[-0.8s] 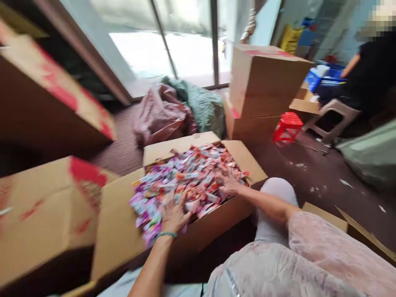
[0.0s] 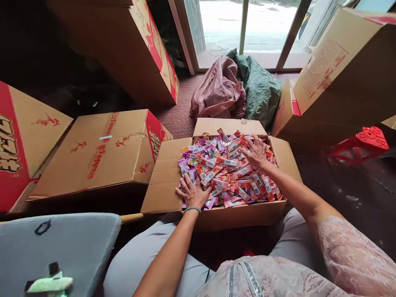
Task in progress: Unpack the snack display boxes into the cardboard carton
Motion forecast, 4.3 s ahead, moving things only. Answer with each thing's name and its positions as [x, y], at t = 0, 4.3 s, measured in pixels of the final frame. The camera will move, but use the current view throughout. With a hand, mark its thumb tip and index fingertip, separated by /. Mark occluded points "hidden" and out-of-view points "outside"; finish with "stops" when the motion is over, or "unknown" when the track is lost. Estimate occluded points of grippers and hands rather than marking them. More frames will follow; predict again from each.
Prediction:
open cardboard carton of snacks: [224, 177] [248, 193]
right hand: [241, 148]/[245, 138] [280, 218]/[291, 189]

